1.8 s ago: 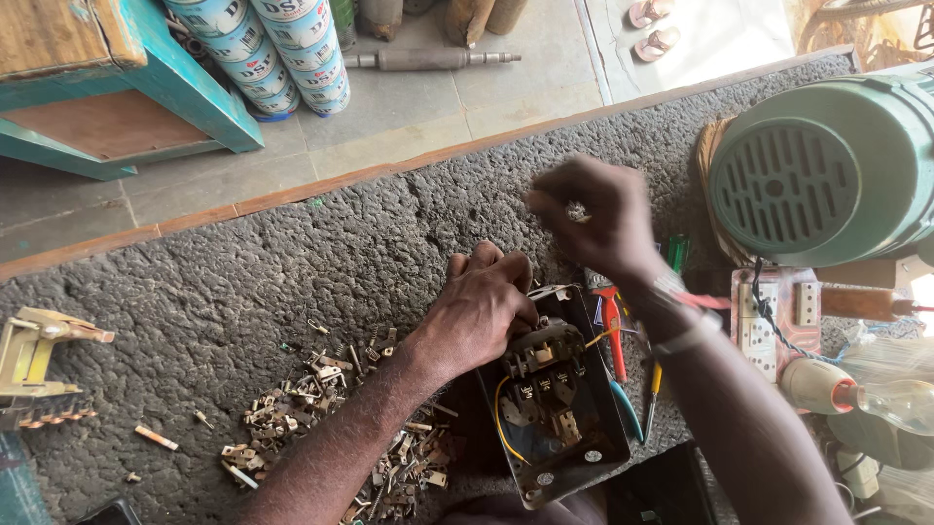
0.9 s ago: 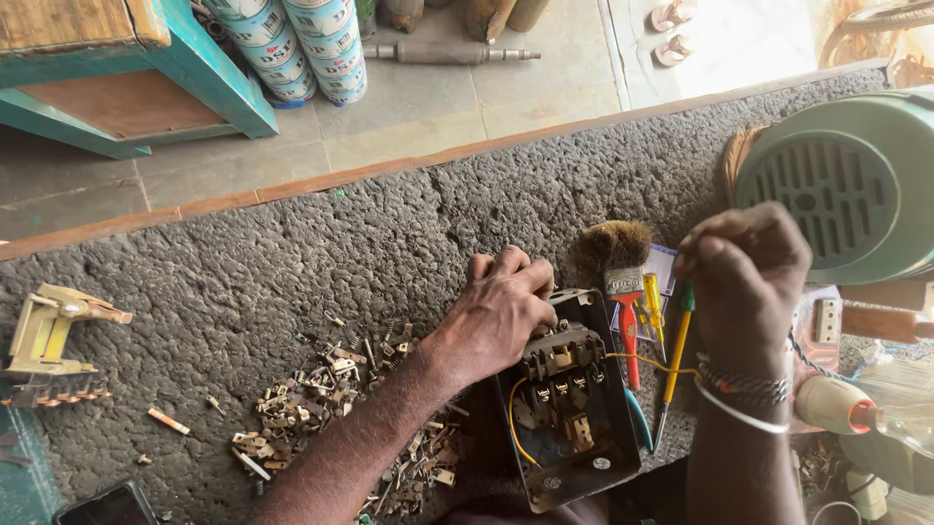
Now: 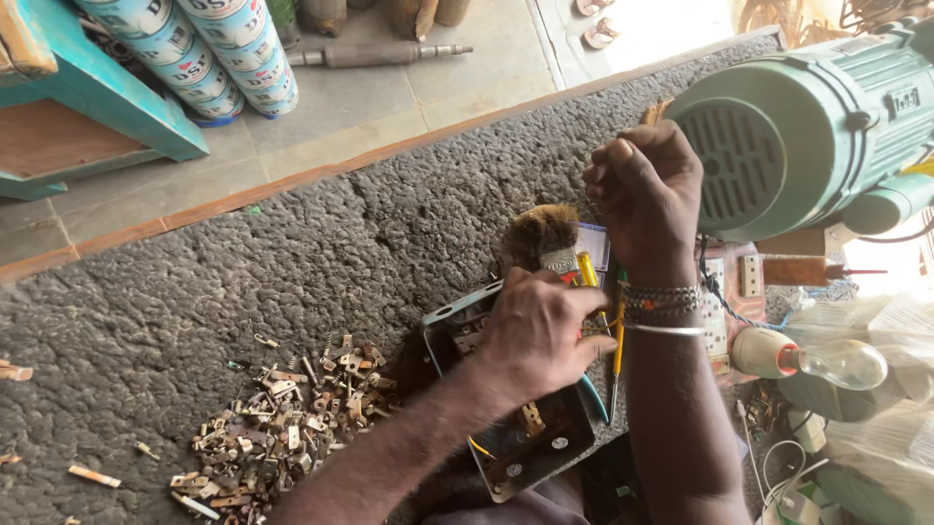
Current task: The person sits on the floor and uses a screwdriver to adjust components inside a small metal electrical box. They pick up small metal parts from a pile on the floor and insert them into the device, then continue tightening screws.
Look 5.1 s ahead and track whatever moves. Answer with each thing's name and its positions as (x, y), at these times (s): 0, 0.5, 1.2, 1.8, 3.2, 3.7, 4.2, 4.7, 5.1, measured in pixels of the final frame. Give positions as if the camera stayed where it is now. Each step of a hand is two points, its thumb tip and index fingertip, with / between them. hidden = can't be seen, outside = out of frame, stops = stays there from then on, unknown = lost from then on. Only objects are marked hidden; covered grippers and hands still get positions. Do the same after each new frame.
yellow-handled tester screwdriver: (590, 277) (592, 268) (592, 273) (589, 279) (589, 279) (589, 279) (589, 279) (590, 269) (629, 260)
small screw: hidden hidden hidden hidden (504, 290) (479, 292) (492, 318) (503, 310) hidden
left hand: (608, 351)/(599, 310) (612, 322)/(605, 311) (603, 321)/(606, 300) (616, 311)/(603, 294) (503, 302)/(499, 293) (476, 299)/(474, 285) (486, 333)/(482, 320) (493, 328)/(494, 313) (486, 312)/(488, 302)
right hand: (624, 144)/(633, 139) (646, 158)/(655, 155) (739, 150)/(741, 147) (692, 198)/(700, 200) (517, 289)/(512, 283) (583, 320)/(580, 309) (563, 330)/(557, 311) (589, 281)/(602, 254) (619, 269)/(636, 252)

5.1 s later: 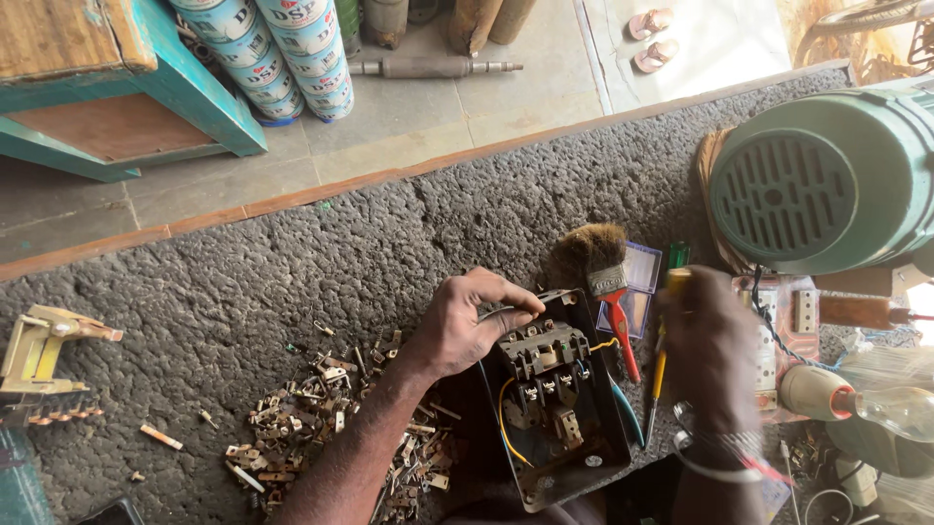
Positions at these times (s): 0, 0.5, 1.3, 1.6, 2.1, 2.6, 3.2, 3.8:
yellow-handled tester screwdriver: (676, 281) (659, 345) (649, 359) (604, 362) (572, 358) (572, 361) (569, 362) (566, 370)
black metal electrical box: (556, 400) (557, 401) (554, 402) (550, 402) (545, 405) (544, 406) stops
left hand: (532, 321)/(534, 312) (529, 337)/(540, 335) (530, 341)/(535, 336) (522, 336)/(534, 337) (529, 353)/(532, 344) (526, 352)/(531, 344) (529, 349)/(528, 341) (525, 344)/(520, 346)
right hand: (664, 289)/(683, 274) (668, 345)/(695, 320) (658, 363)/(693, 335) (608, 364)/(640, 337) (569, 359)/(600, 339) (573, 364)/(604, 343) (571, 369)/(595, 344) (564, 375)/(613, 356)

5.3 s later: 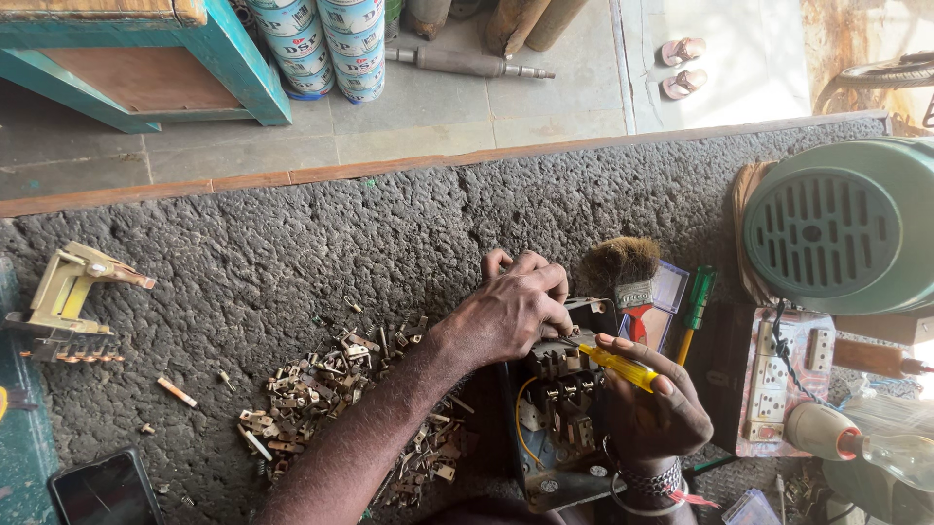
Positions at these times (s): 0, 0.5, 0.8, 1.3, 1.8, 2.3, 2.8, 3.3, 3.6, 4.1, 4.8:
left hand: (562, 342)/(564, 339) (558, 328)/(561, 337) (562, 340)/(560, 338) (560, 327)/(563, 338) (561, 328)/(562, 337) (550, 309)/(563, 337) (561, 327)/(566, 333) (555, 324)/(565, 337) (560, 336)/(562, 341) (565, 343)/(563, 338) (564, 321)/(565, 334)
right hand: (614, 372)/(669, 367) (623, 372)/(665, 379) (622, 372)/(663, 379) (600, 371)/(655, 376) (595, 373)/(649, 379) (594, 374)/(647, 386) (605, 369)/(652, 366) (602, 373)/(649, 375) (592, 370)/(640, 372) (589, 360)/(634, 370) (591, 360)/(649, 372)

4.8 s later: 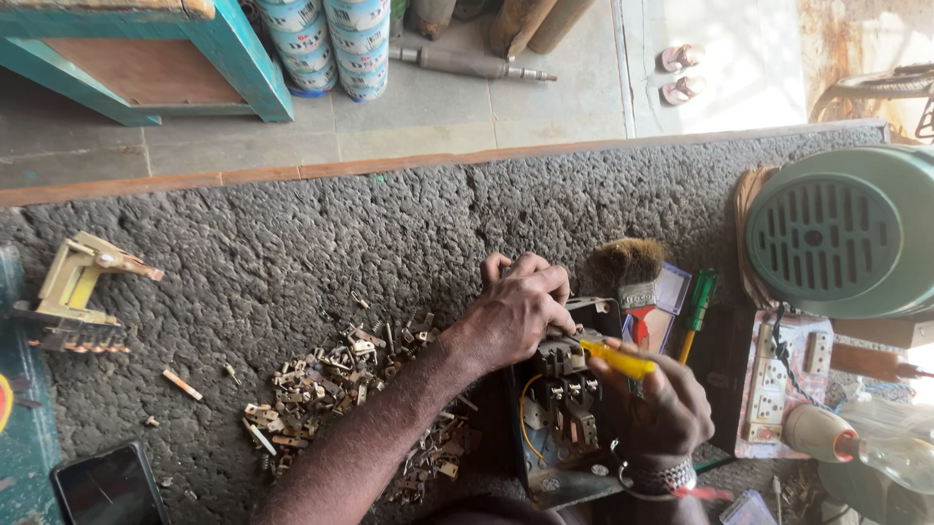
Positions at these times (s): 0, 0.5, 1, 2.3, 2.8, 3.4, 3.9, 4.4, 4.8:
yellow-handled tester screwdriver: (617, 359) (617, 360) (609, 364) (605, 367) (615, 351) (612, 359) (646, 389) (677, 364) (655, 380)
small brass contact piece: hidden hidden hidden hidden hidden hidden hidden (434, 383) (464, 416)
left hand: (568, 322)/(569, 335) (565, 331)/(564, 336) (553, 321)/(564, 335) (564, 275)/(584, 289) (576, 256)/(556, 271) (418, 297)/(417, 278) (437, 369)/(424, 350) (429, 382)/(427, 380) (465, 415)/(455, 418)
right hand: (597, 361)/(659, 372) (597, 367)/(658, 376) (601, 363)/(650, 366) (594, 370)/(630, 358) (604, 356)/(653, 356) (601, 355)/(620, 349) (619, 381)/(682, 384) (649, 376)/(686, 346) (566, 425)/(566, 412)

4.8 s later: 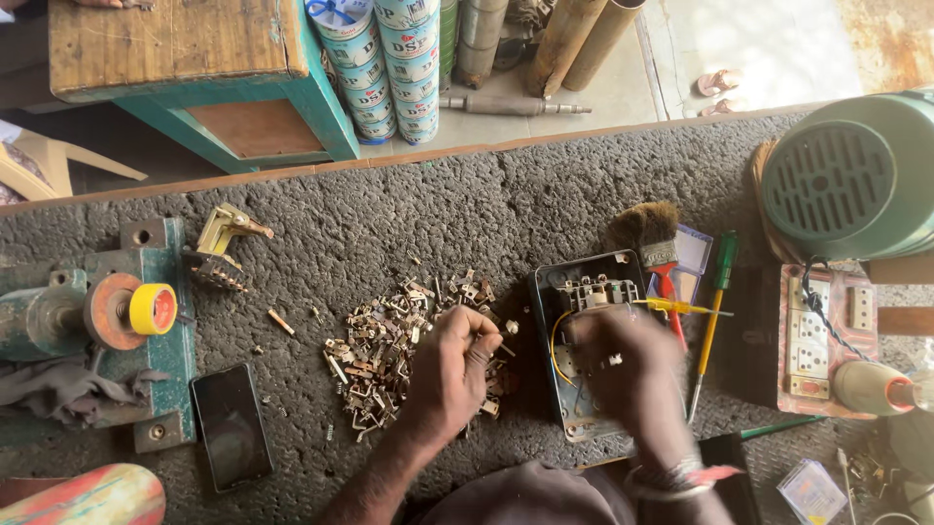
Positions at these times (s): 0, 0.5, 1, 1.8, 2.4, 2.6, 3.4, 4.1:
small brass contact piece: (496, 335) (472, 387) (474, 382) (473, 372) hidden hidden (448, 356) hidden
left hand: (496, 332)/(489, 339) (463, 385)/(455, 388) (464, 380)/(454, 391) (467, 376)/(455, 382) (368, 332)/(359, 333) (368, 340)/(356, 331) (454, 367)/(438, 362) (467, 365)/(453, 379)
right hand: (583, 334)/(583, 323) (479, 380)/(487, 383) (486, 377)/(485, 374) (480, 366)/(479, 378) (472, 370)/(477, 328) (471, 372)/(475, 334) (458, 356)/(458, 359) (476, 347)/(477, 351)

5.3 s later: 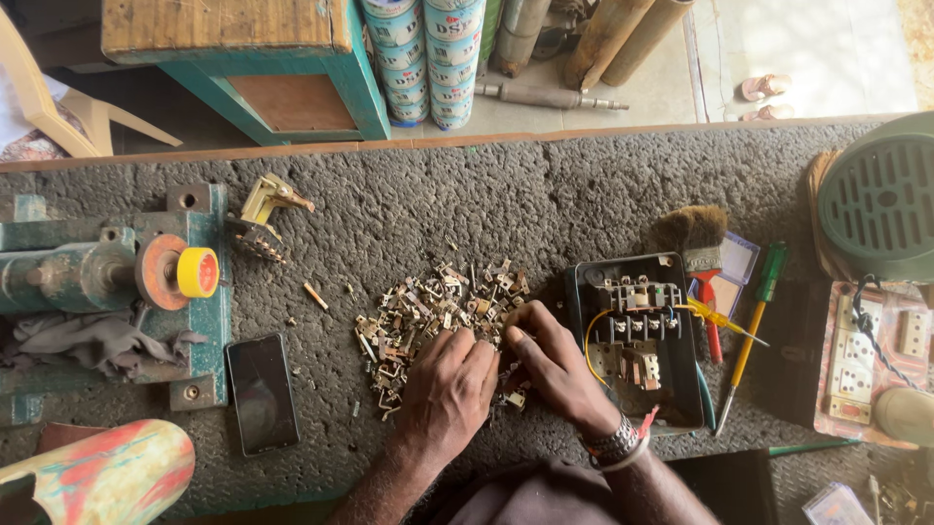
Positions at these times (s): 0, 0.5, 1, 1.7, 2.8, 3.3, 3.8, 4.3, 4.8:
small brass contact piece: hidden (499, 346) hidden hidden hidden hidden (499, 337) (526, 346) (564, 334)
left hand: (495, 355)/(482, 368) (496, 354)/(482, 365) (500, 355)/(486, 365) (499, 354)/(486, 361) (498, 355)/(485, 362) (501, 354)/(487, 362) (499, 353)/(484, 364) (513, 343)/(508, 339) (557, 338)/(554, 330)
right hand: (511, 338)/(506, 335) (506, 345)/(506, 336) (505, 338)/(507, 342) (511, 339)/(511, 339) (509, 336)/(507, 339) (507, 334)/(512, 341) (508, 329)/(503, 339) (550, 349)/(550, 331) (571, 353)/(573, 326)

